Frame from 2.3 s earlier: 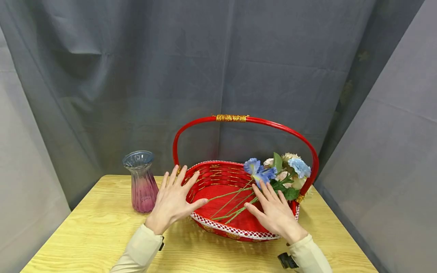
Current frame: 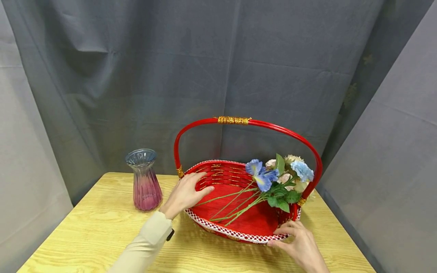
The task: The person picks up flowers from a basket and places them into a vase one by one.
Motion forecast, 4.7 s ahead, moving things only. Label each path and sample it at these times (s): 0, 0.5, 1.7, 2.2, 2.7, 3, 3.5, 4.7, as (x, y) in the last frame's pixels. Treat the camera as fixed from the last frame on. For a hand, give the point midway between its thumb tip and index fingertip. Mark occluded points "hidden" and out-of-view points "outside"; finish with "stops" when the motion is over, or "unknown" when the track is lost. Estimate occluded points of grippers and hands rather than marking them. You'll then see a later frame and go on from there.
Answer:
blue iris flower: (260, 176) (260, 176) (260, 176) (260, 176) (260, 176) (261, 174) (260, 166) (259, 165)
left hand: (217, 178) (224, 176) (244, 180) (252, 187) (253, 187) (254, 183) (253, 178) (244, 170)

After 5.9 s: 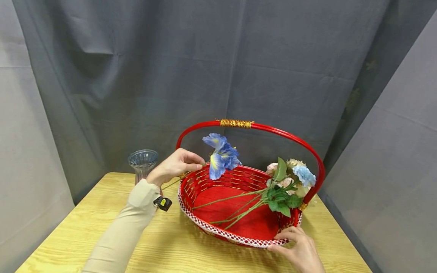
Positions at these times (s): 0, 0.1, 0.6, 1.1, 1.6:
blue iris flower: (218, 159) (215, 157) (199, 142) (185, 124) (173, 103)
left hand: (210, 166) (207, 165) (195, 154) (185, 142) (178, 122)

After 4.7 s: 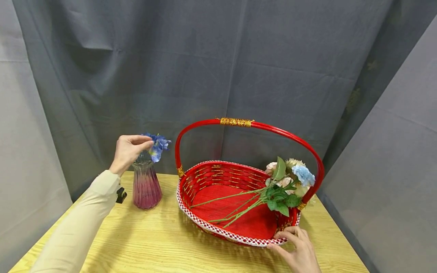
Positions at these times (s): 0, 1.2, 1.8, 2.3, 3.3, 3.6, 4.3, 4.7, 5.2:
left hand: (160, 141) (195, 146) (215, 154) (231, 158) (256, 180) (260, 186) (264, 193) (263, 193) (263, 180)

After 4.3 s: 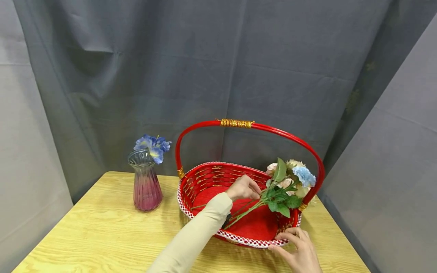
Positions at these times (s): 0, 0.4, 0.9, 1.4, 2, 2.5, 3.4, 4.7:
beige gerbera flower: (292, 165) (292, 165) (292, 159) (284, 145) (269, 148) (256, 151) (242, 154) (205, 91)
left hand: (264, 194) (264, 194) (264, 181) (256, 168) (240, 164) (224, 168) (209, 174) (183, 129)

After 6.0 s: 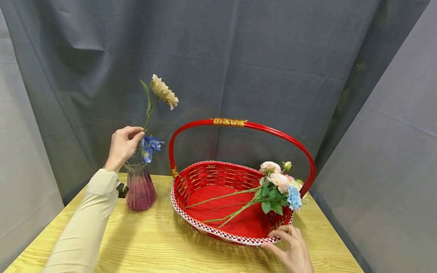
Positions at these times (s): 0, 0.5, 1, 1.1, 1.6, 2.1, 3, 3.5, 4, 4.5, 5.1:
beige gerbera flower: (160, 94) (149, 105) (141, 123) (142, 122) (145, 124) stops
left hand: (152, 132) (144, 143) (141, 144) (139, 142) (147, 135) (158, 135) (204, 158) (225, 176) (243, 188) (252, 195) (255, 201)

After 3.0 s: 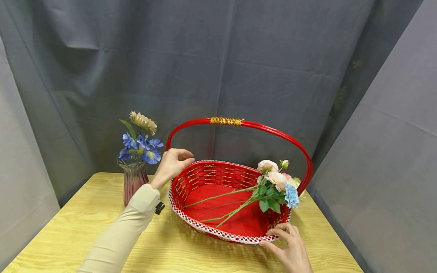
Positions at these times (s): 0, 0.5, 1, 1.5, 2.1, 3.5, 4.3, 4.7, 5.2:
light blue carnation: (291, 196) (291, 196) (291, 196) (291, 196) (291, 197) (294, 186) (293, 172) (286, 157) (276, 141)
left hand: (201, 158) (223, 175) (240, 187) (250, 194) (253, 200) (254, 185) (252, 175) (243, 165) (232, 153)

